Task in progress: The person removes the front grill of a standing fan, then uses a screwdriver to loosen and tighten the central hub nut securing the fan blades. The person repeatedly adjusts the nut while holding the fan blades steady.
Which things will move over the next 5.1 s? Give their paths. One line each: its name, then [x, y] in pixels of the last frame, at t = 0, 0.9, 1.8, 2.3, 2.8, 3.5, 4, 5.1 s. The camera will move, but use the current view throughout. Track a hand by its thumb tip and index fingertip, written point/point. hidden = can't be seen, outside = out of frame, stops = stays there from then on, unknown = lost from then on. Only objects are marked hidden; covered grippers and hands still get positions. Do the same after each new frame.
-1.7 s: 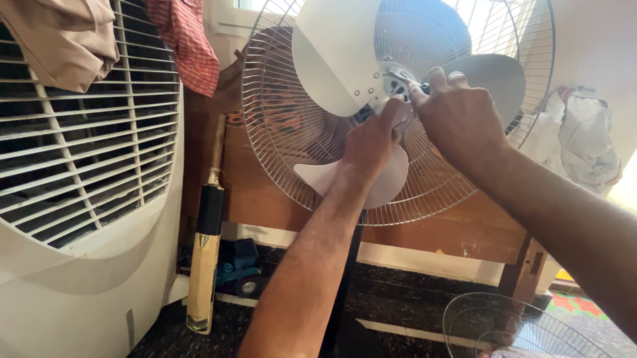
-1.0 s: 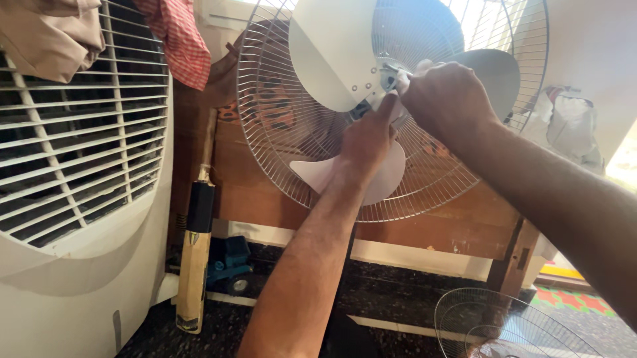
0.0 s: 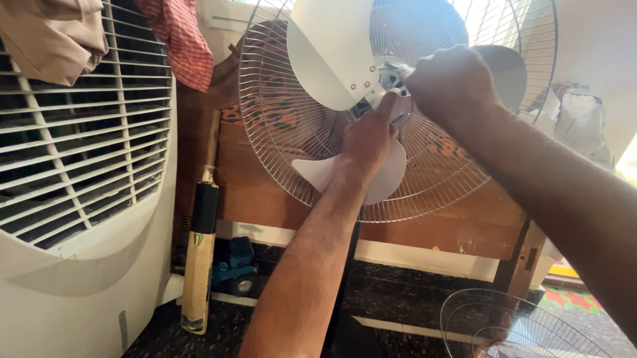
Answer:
blue-handled screwdriver: [399, 70] [403, 70] [406, 67] [403, 67] [401, 70] [403, 71] [404, 70] [404, 84]
left hand: [394, 124]/[392, 94] [397, 125]/[395, 96] [395, 127]/[394, 96] [396, 125]/[396, 96] [396, 126]/[395, 98] [396, 126]/[396, 96] [396, 127]/[396, 97] [394, 130]/[388, 74]
right hand: [420, 78]/[414, 75] [422, 82]/[413, 72] [425, 78]/[424, 75] [418, 77]/[418, 71] [415, 79]/[412, 73] [418, 78]/[416, 72] [417, 77]/[419, 75] [422, 108]/[409, 80]

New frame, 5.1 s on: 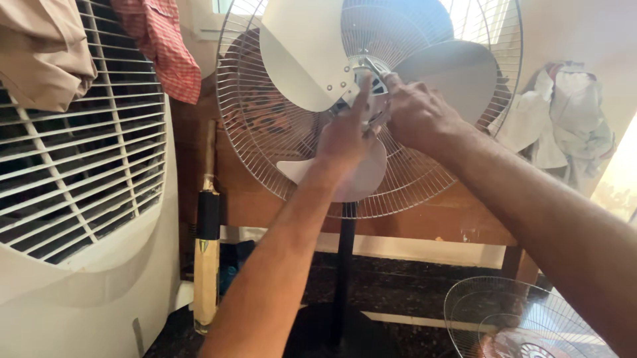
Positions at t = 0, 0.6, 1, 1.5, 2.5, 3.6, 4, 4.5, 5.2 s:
blue-handled screwdriver: [383, 80] [333, 126] [295, 166] [297, 143] [311, 107] [315, 106] [317, 104] [319, 102] [315, 105]
left hand: [378, 125]/[367, 71] [336, 120]/[353, 122] [287, 160]/[303, 166] [301, 142]/[303, 142] [312, 117]/[311, 112] [313, 121]/[312, 119] [316, 121]/[313, 120] [318, 121]/[316, 121] [310, 124]/[308, 120]
right hand: [401, 102]/[388, 75] [353, 141]/[357, 109] [369, 122]/[348, 102] [367, 112]/[354, 107] [347, 122]/[346, 101] stops

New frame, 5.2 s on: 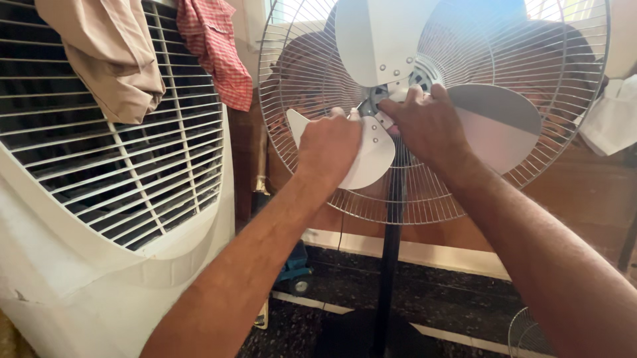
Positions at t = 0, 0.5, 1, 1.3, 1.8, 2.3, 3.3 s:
blue-handled screwdriver: [354, 112] [356, 111] [357, 111] [356, 110] [356, 111] [344, 113] [342, 117]
left hand: [349, 131]/[347, 127] [352, 132]/[351, 129] [352, 134]/[349, 128] [353, 135]/[350, 128] [352, 130]/[349, 128] [346, 119]/[341, 108] [346, 120]/[342, 115]

